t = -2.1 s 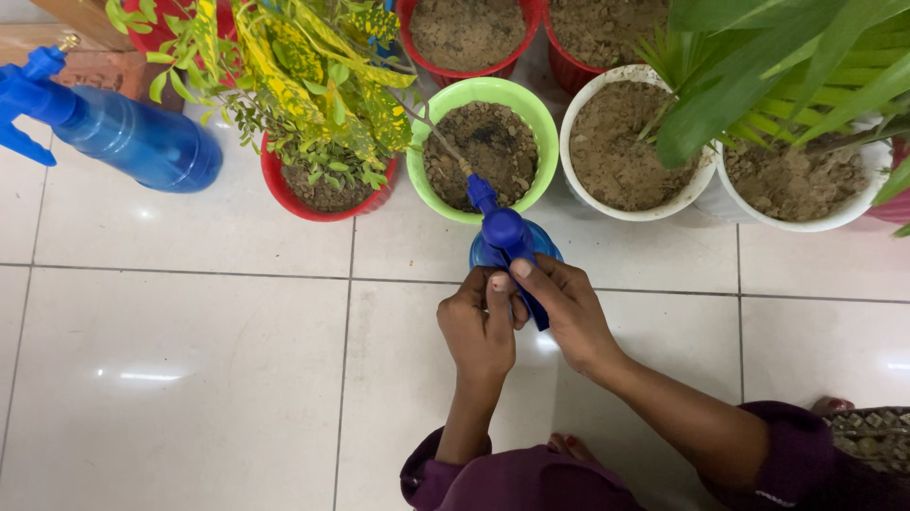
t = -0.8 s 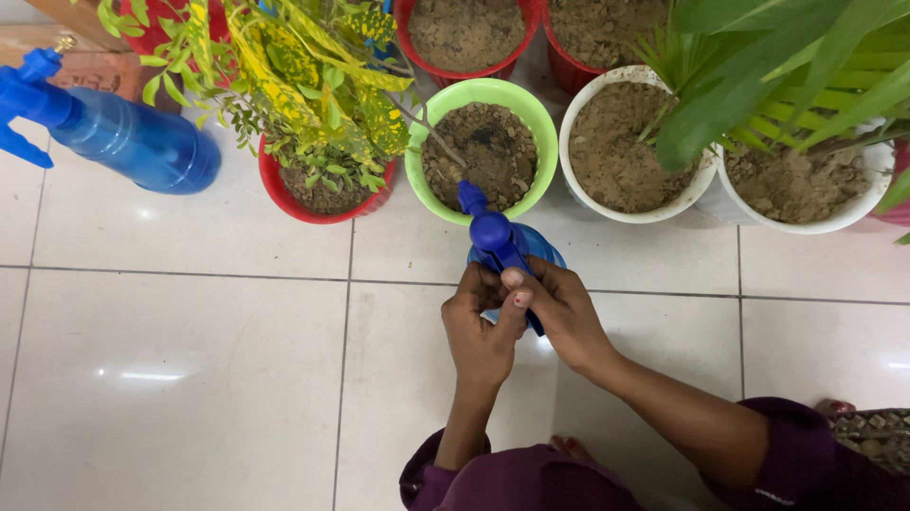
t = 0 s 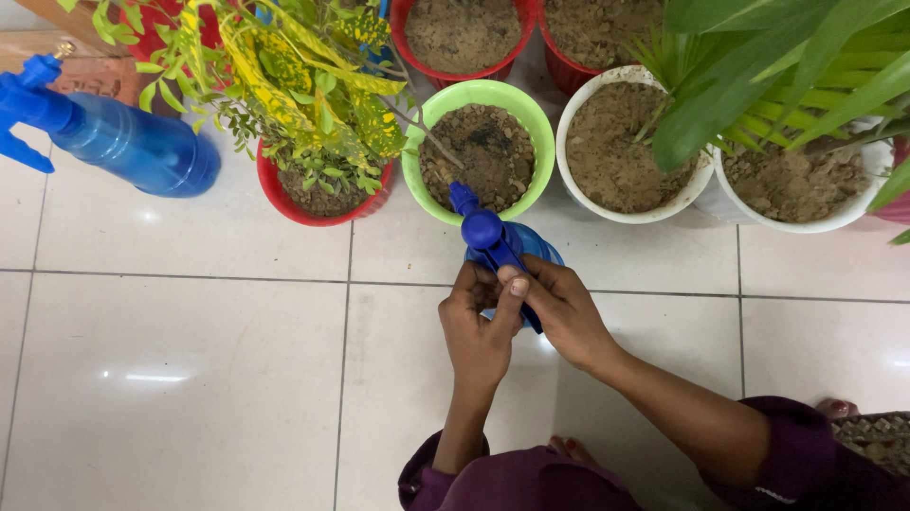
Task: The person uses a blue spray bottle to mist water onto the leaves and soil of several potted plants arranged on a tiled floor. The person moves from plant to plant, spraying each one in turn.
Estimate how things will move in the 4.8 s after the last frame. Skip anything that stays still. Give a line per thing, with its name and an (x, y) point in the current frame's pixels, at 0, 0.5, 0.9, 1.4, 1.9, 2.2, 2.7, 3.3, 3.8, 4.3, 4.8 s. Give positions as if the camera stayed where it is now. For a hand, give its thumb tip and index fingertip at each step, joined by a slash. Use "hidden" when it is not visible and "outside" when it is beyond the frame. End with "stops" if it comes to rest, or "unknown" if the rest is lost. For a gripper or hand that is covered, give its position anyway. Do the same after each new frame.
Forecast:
blue pump spray bottle with dark blue head: (502, 254) (505, 251) (508, 249) (502, 249) (489, 247) (497, 244) (522, 231) (542, 229) (517, 235) (511, 238) (526, 235)
left hand: (521, 273)/(510, 290) (529, 273)/(514, 288) (534, 271)/(518, 284) (525, 271)/(511, 280) (508, 268)/(497, 280) (520, 262)/(507, 278) (550, 252)/(529, 271) (568, 251)/(544, 268) (540, 260)/(526, 275) (532, 260)/(522, 276) (546, 257)/(535, 271)
right hand: (510, 271)/(497, 287) (521, 268)/(515, 292) (527, 267)/(506, 279) (515, 267)/(501, 283) (500, 265)/(484, 278) (513, 255)/(504, 280) (543, 239)/(532, 274) (560, 242)/(544, 271) (530, 251)/(521, 281) (524, 253)/(515, 281) (539, 249)/(531, 279)

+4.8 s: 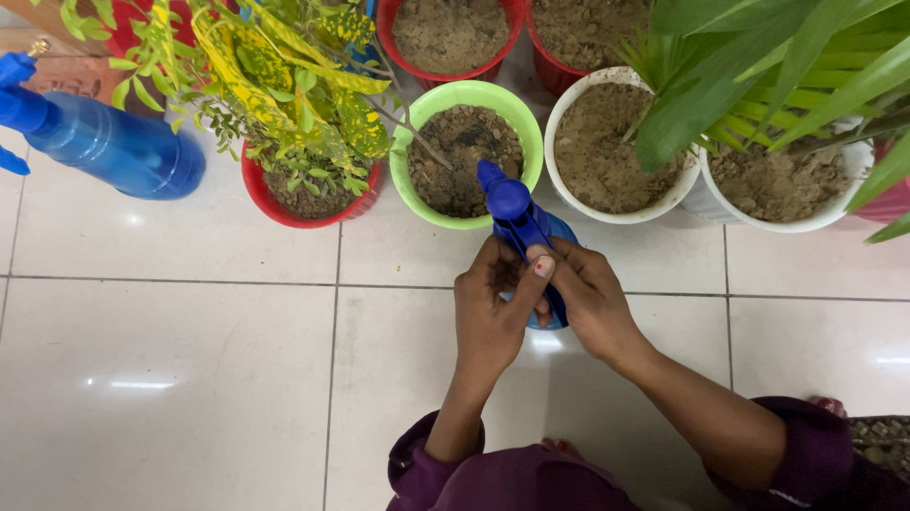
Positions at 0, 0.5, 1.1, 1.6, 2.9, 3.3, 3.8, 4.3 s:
blue pump spray bottle with dark blue head: (525, 234) (533, 229) (547, 224) (574, 139) outside outside outside outside
left hand: (546, 256)/(535, 270) (556, 253)/(536, 268) (569, 254)/(548, 267) (591, 183)/(584, 200) outside outside/(669, 21) outside outside
right hand: (538, 248)/(530, 279) (547, 242)/(536, 275) (563, 238)/(549, 271) (625, 131)/(601, 209) outside/(662, 1) outside/(662, 21) outside outside

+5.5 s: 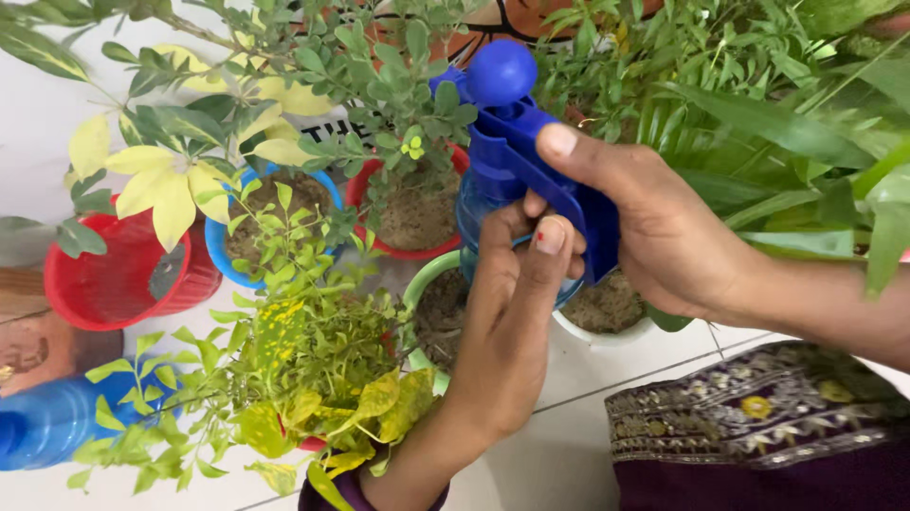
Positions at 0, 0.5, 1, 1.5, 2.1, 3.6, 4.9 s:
blue pump spray bottle with dark blue head: (515, 173) (509, 173) (513, 182) (512, 175) (537, 171) (643, 193) (697, 166)
left hand: (547, 230)/(563, 210) (514, 203)/(551, 210) (582, 233)/(564, 210) (602, 235)/(566, 207) (636, 238)/(593, 198) (752, 301)/(695, 218) (774, 280)/(734, 188)
right hand: (568, 138)/(543, 204) (555, 140)/(554, 203) (562, 143)/(543, 193) (559, 125)/(547, 187) (608, 94)/(579, 163) (774, 134)/(697, 215) (877, 98)/(743, 181)

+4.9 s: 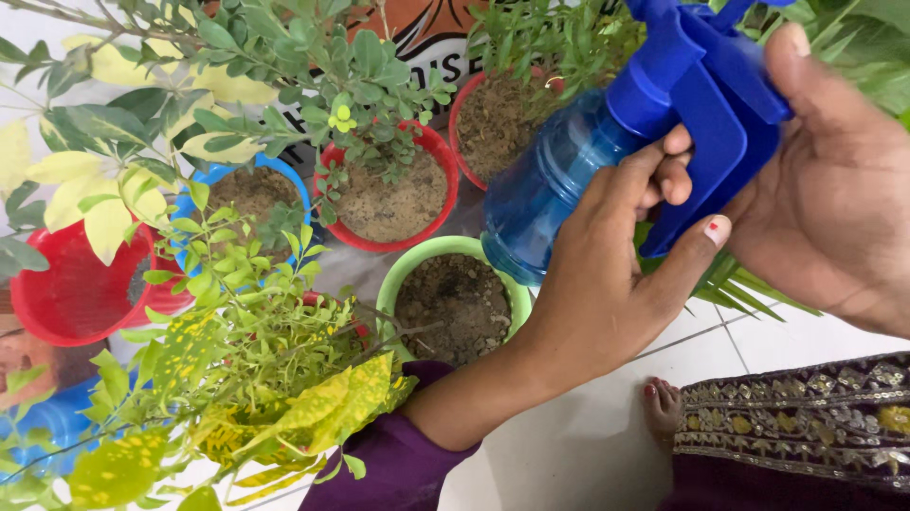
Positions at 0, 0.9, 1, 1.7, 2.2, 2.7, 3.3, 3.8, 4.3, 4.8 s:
blue pump spray bottle with dark blue head: (633, 125) (616, 139) (611, 140) (634, 167) (617, 161) (594, 136) (585, 149) (408, 295) (243, 488) outside
left hand: (720, 229)/(673, 143) (706, 240)/(661, 200) (704, 237)/(655, 204) (709, 233)/(660, 219) (678, 225)/(642, 209) (622, 209)/(585, 219) (626, 212)/(579, 226) (405, 243)/(333, 196) (89, 469)/outside outside
right hand: (796, 33)/(680, 134) (766, 66)/(666, 150) (739, 78)/(653, 158) (711, 160)/(641, 203) (679, 153)/(625, 205) (621, 175)/(576, 210) (616, 185)/(574, 216) (459, 287)/(463, 334) (337, 430)/(371, 473) outside

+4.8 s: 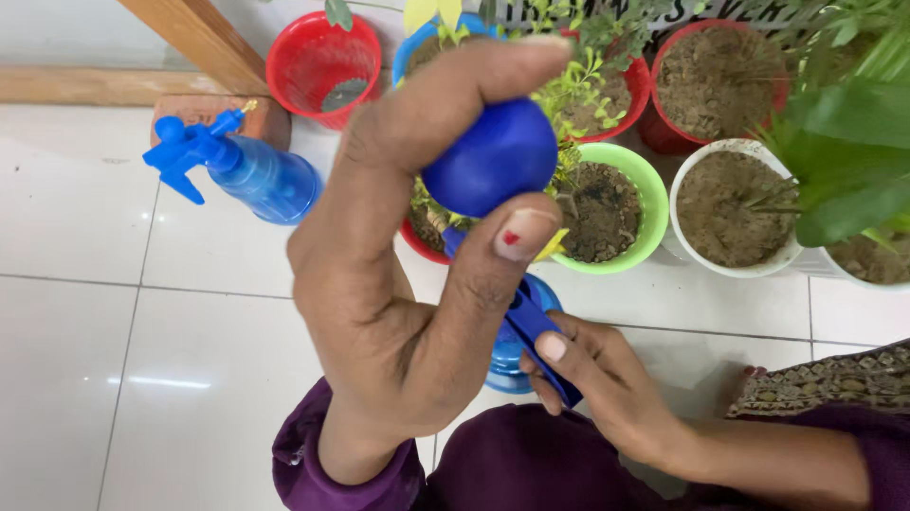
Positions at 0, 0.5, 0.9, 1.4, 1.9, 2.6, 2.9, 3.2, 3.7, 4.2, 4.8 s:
blue pump spray bottle with dark blue head: (515, 315) (430, 336) (432, 321) (404, 313) (390, 315) (405, 319) (407, 316) (412, 316) (412, 321) (415, 322) (435, 316)
left hand: (500, 216)/(480, 132) (437, 326)/(436, 278) (406, 333)/(420, 343) (414, 360)/(409, 334) (398, 377)/(389, 345) (405, 373)/(403, 350) (405, 375)/(404, 352) (415, 373)/(407, 353) (412, 376)/(410, 358) (415, 374)/(412, 359) (442, 381)/(432, 350)
right hand: (547, 336)/(525, 366) (467, 345)/(447, 353) (434, 352)/(422, 349) (423, 330)/(411, 341) (406, 343)/(395, 349) (419, 358)/(409, 351) (425, 356)/(414, 350) (431, 353)/(418, 352) (422, 358)/(411, 361) (430, 357)/(421, 362) (466, 344)/(457, 351)

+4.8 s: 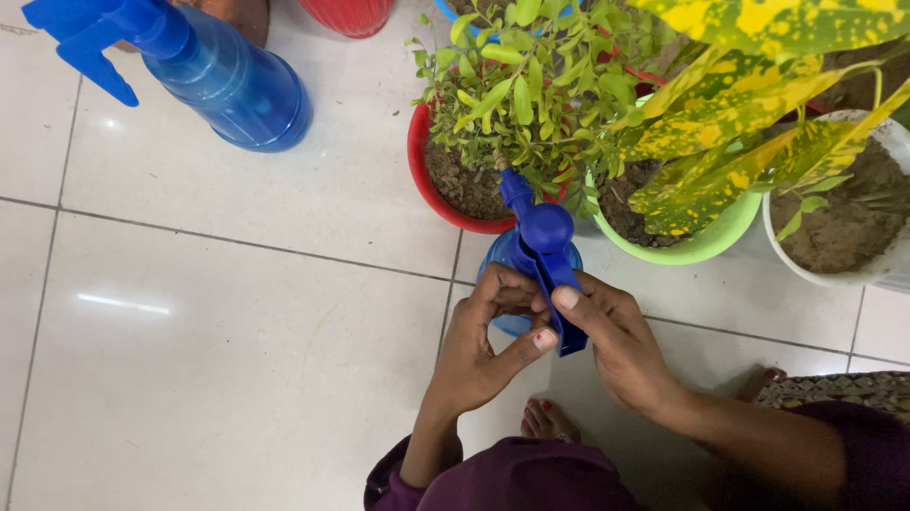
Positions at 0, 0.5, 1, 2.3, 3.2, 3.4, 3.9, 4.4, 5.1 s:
blue pump spray bottle with dark blue head: (535, 261) (535, 266) (549, 265) outside outside outside outside outside outside
right hand: (567, 296)/(542, 303) (557, 307)/(532, 310) (581, 308)/(552, 316) outside outside outside outside outside outside

